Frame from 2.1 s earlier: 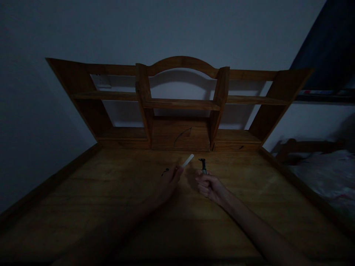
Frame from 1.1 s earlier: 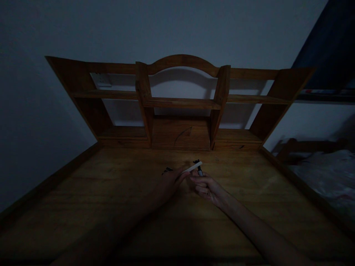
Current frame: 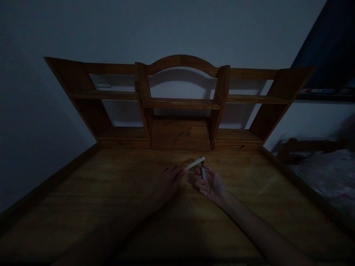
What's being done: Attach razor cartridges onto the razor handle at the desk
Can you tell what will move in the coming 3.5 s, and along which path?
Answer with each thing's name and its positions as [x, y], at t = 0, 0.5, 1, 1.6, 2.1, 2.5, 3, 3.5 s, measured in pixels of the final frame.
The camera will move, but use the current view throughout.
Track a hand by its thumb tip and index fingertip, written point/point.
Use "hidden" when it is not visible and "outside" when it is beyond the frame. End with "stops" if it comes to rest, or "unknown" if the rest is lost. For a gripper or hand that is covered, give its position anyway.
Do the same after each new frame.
flat white stick tool: [194, 164] [193, 166] [191, 161] [193, 164] [189, 159] [190, 160] [191, 163] [196, 168]
right hand: [203, 166]/[201, 173] [202, 170]/[200, 173] [200, 177]/[200, 173] [197, 181]/[197, 174] [198, 179]/[201, 174] [201, 176]/[202, 172] [204, 174]/[206, 171] [200, 179]/[198, 175]

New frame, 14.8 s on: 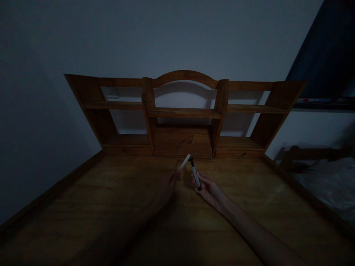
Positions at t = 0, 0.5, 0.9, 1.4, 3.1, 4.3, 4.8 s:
black and silver razor handle: [196, 175] [197, 173] [197, 174] [197, 175] [197, 175] [201, 166] [203, 166]
right hand: [198, 175]/[194, 174] [198, 175]/[195, 173] [199, 175]/[196, 173] [199, 175]/[196, 173] [199, 174]/[195, 174] [204, 170]/[203, 166] [204, 170]/[203, 166]

